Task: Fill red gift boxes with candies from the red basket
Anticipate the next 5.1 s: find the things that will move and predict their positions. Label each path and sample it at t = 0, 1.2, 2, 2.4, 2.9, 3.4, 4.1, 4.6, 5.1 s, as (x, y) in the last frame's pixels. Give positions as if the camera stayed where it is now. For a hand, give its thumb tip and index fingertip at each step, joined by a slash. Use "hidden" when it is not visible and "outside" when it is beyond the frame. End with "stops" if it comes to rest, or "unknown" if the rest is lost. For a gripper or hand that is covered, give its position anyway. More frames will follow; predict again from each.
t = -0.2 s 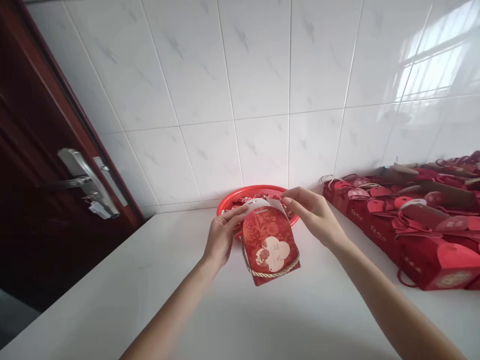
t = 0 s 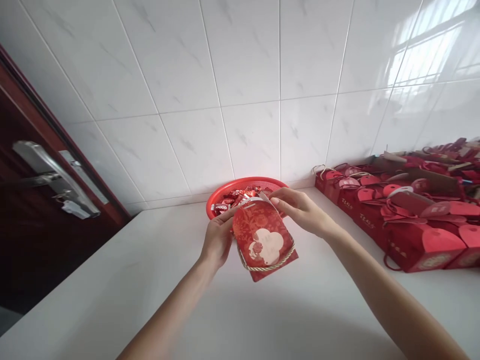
red gift box with rope handle: (263, 237) (268, 274) (256, 266) (251, 273) (268, 265) (268, 267) (260, 286) (262, 290) (262, 275)
left hand: (249, 215)/(248, 208) (259, 249)/(273, 250) (264, 244)/(260, 240) (259, 235)/(249, 245) (276, 286)/(270, 290) (271, 273)/(264, 290) (250, 297)/(267, 252) (259, 294)/(254, 238) (253, 206)/(255, 207)
right hand: (269, 198)/(267, 204) (288, 251)/(282, 247) (284, 253)/(279, 250) (280, 263)/(276, 262) (295, 262)/(271, 238) (286, 249)/(263, 228) (292, 283)/(276, 283) (288, 310)/(274, 304) (295, 228)/(283, 222)

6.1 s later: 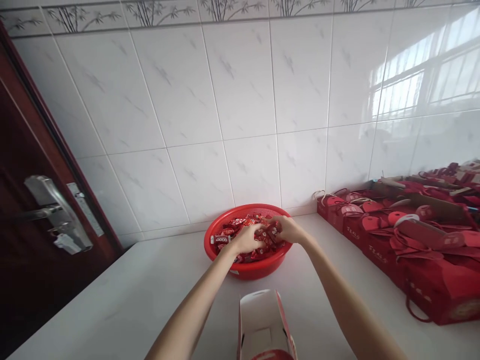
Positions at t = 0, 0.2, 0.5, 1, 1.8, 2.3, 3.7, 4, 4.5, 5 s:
left hand: (262, 244)/(270, 229) (260, 231)/(262, 215) (252, 223)/(251, 206) (249, 219)/(245, 202) (251, 216)/(249, 219) (245, 218)/(244, 222) (244, 215)/(245, 219) (243, 213)/(245, 217) (233, 218)/(236, 212) (242, 232)/(247, 235)
right hand: (279, 238)/(268, 228) (274, 228)/(270, 220) (270, 215)/(270, 213) (265, 217)/(266, 214) (266, 218)/(269, 220) (279, 227)/(271, 220) (273, 210)/(280, 214) (270, 212)/(277, 213) (264, 221)/(269, 218) (263, 220)/(268, 223)

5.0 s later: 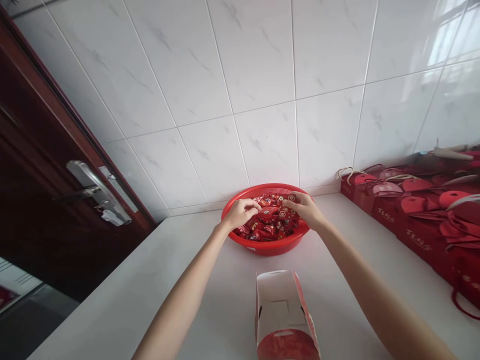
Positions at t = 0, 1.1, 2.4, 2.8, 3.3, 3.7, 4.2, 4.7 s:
red candy packet with round motifs: (278, 202) (268, 203) (279, 200) (281, 198) (282, 198) (281, 197) stops
left hand: (257, 211)/(262, 214) (266, 210)/(260, 194) (254, 218)/(258, 204) (254, 214)/(261, 211) (255, 213)/(259, 212) (260, 216)/(265, 215) (277, 220)/(274, 223) (262, 206)/(262, 205)
right hand: (279, 200)/(284, 202) (269, 204)/(274, 202) (277, 195)/(281, 197) (278, 194)/(282, 196) (279, 194)/(282, 196) stops

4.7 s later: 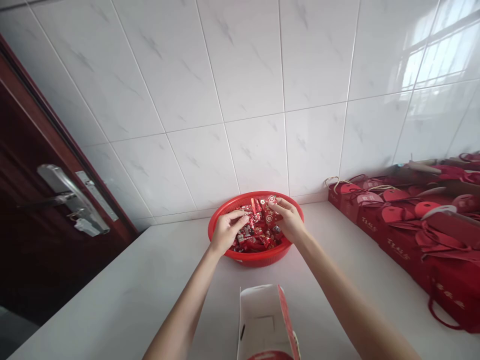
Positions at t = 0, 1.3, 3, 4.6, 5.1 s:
red gift box with rope handle: (266, 327) (266, 327) (266, 327) hidden (276, 337)
red candy packet with round motifs: (269, 205) (258, 295) hidden hidden hidden
red and white candy packet: (251, 211) (218, 240) (229, 242) (263, 337) (263, 337)
left hand: (250, 216)/(251, 215) (212, 239)/(218, 239) (223, 240)/(228, 239) unknown
right hand: (267, 202)/(270, 204) (263, 289)/(268, 303) unknown

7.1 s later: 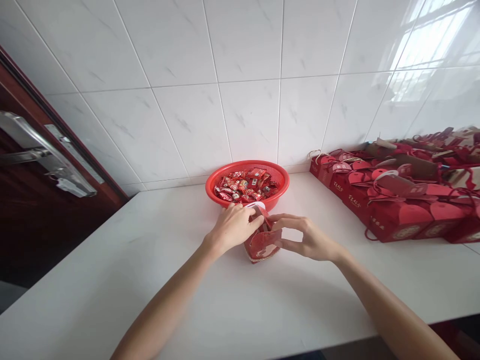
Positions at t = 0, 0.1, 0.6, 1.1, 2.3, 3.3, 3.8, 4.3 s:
red gift box with rope handle: (263, 236) (262, 236) (263, 236) (259, 237) (251, 233) (255, 236) (262, 242) (263, 240)
left hand: (261, 215)/(255, 228) (258, 213)/(254, 227) (258, 211)/(257, 218) (252, 226)/(251, 205) (240, 224)/(246, 218) (246, 226)/(250, 219) (252, 231)/(257, 224) (256, 235)/(257, 224)
right hand: (275, 242)/(270, 237) (275, 241)/(270, 236) (273, 239)/(267, 235) (269, 238)/(264, 232) (265, 259)/(259, 258) (269, 238)/(273, 241) (262, 215)/(257, 212) (250, 203)/(252, 204)

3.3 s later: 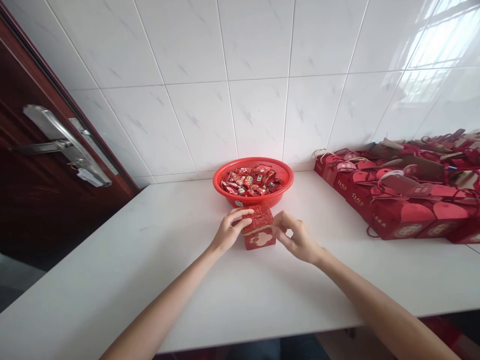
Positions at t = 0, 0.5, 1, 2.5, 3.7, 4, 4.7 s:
red gift box with rope handle: (259, 227) (266, 233) (266, 230) (263, 206) (274, 160) (276, 183) (276, 219)
left hand: (251, 217)/(254, 211) (257, 222)/(261, 216) (260, 226)/(261, 217) (254, 181)/(256, 190) (251, 122)/(257, 132) (268, 153)/(267, 157) (270, 200)/(259, 205)
right hand: (272, 229)/(276, 231) (267, 207)/(262, 204) (255, 196)/(257, 197) (244, 151)/(253, 153) (241, 84)/(263, 84) (248, 109)/(262, 111) (252, 173)/(260, 176)

